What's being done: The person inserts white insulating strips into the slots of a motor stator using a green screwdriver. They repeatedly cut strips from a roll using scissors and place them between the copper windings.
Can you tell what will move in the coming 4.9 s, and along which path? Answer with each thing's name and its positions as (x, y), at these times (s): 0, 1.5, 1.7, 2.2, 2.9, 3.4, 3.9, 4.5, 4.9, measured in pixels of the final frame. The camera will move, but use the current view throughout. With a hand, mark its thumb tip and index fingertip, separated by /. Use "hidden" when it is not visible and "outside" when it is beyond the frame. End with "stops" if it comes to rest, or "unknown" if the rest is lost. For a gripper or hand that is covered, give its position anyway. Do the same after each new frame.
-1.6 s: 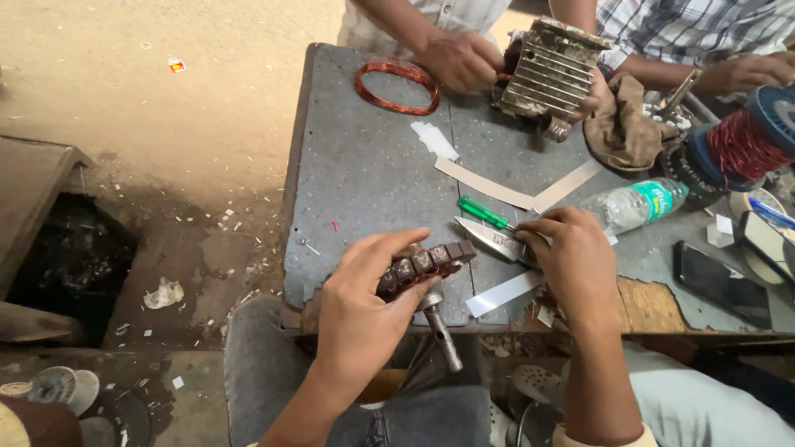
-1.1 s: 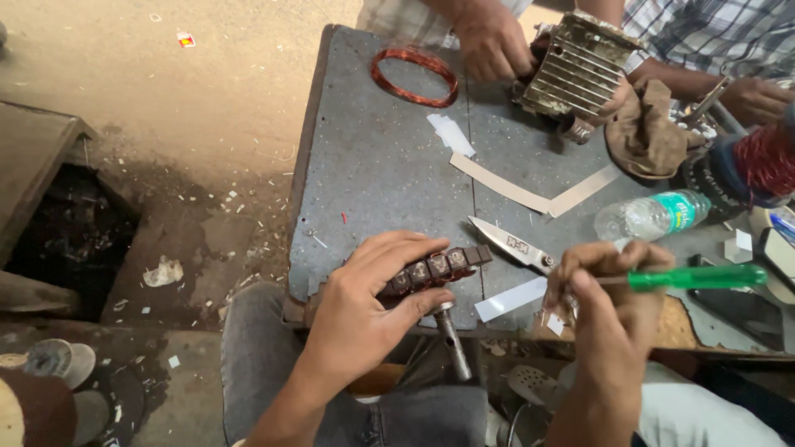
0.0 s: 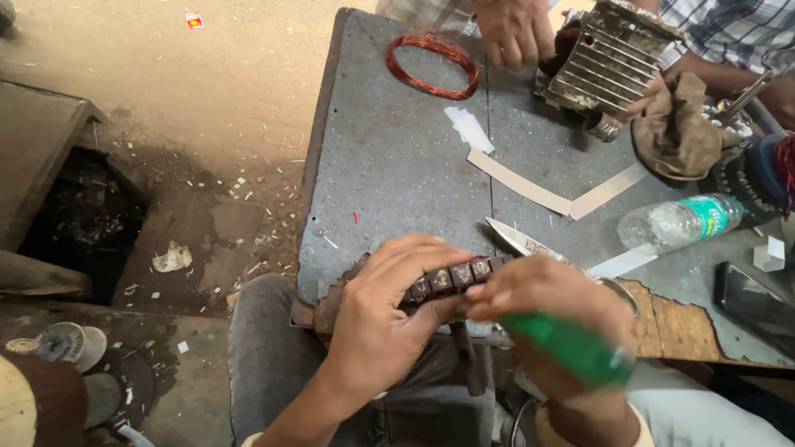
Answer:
round motor stator with copper windings: (442, 282) (442, 281) (438, 273) (409, 232) (426, 225) stops
green-handled screwdriver: (528, 327) (591, 308) (555, 347) (587, 240) (580, 240) stops
large metal scissors: (559, 263) (559, 263) (559, 263) (559, 263) (569, 280) (687, 347) (513, 434) (502, 402) (503, 393)
long white insulating strip: (602, 269) (602, 269) (602, 269) (602, 269) (602, 269) (579, 313) (583, 286) stops
left hand: (466, 300)/(459, 253) (456, 297)/(449, 257) (449, 287)/(441, 251) (401, 204)/(378, 167) (478, 368)/(493, 325) (492, 361)/(508, 351) (509, 333)/(503, 293) (519, 329)/(513, 299) (523, 329)/(521, 305)
right hand: (482, 311)/(508, 293) (534, 291)/(554, 283) (517, 315)/(524, 299) (591, 251)/(583, 228) (603, 338)/(593, 288) (642, 378)/(709, 346) outside/(503, 419) outside/(488, 372) (477, 439)/(491, 373)

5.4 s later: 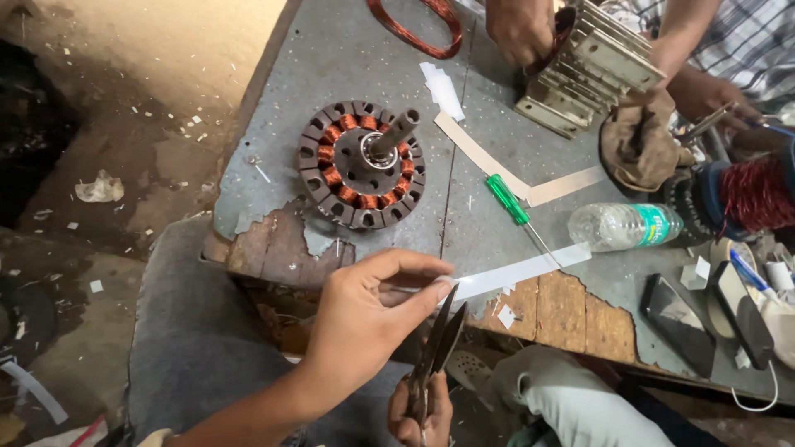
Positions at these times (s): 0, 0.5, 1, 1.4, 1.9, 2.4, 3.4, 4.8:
round motor stator with copper windings: (361, 165) (361, 165) (361, 165) (361, 165) (361, 165) (361, 165) (354, 172) (345, 269)
large metal scissors: (426, 365) (420, 365) (420, 362) (422, 368) (508, 295) (518, 257) (518, 249) (518, 249)
long white insulating strip: (519, 271) (511, 273) (511, 273) (513, 273) (501, 273) stops
small white insulation piece: hidden hidden hidden (446, 293) (425, 327) (361, 314) hidden (372, 312)
left hand: (444, 288)/(448, 264) (439, 294)/(441, 262) (443, 297)/(443, 261) (446, 306)/(447, 266) (417, 332)/(429, 319) (348, 318)/(354, 289) (333, 70)/(332, 101) (313, 292)/(341, 249)
right hand: (405, 427)/(426, 343) (396, 428)/(419, 342) (380, 401)/(413, 347) (393, 390)/(410, 357) (492, 353)/(526, 289) (527, 321)/(517, 273) (337, 239)/(340, 229) (369, 322)/(375, 317)

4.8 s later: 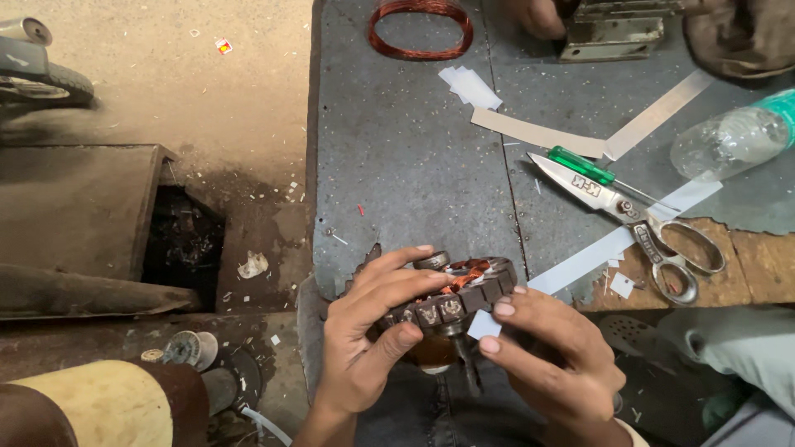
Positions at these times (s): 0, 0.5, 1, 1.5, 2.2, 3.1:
round motor stator with copper windings: (442, 299) (447, 303) (451, 295) (457, 293) (459, 298) (448, 305)
small white insulation piece: (484, 327) (487, 324) (486, 314) (492, 312) (492, 317) hidden
left hand: (420, 331)/(435, 279) (439, 336)/(448, 279) (464, 322)/(463, 273) (470, 319)/(467, 271) (476, 326)/(471, 272) (468, 341)/(456, 276)
right hand: (486, 334)/(488, 332) (492, 318)/(495, 320) (496, 335)/(485, 311) (504, 336)/(488, 308) (516, 347)/(491, 311) (479, 328)/(515, 264)

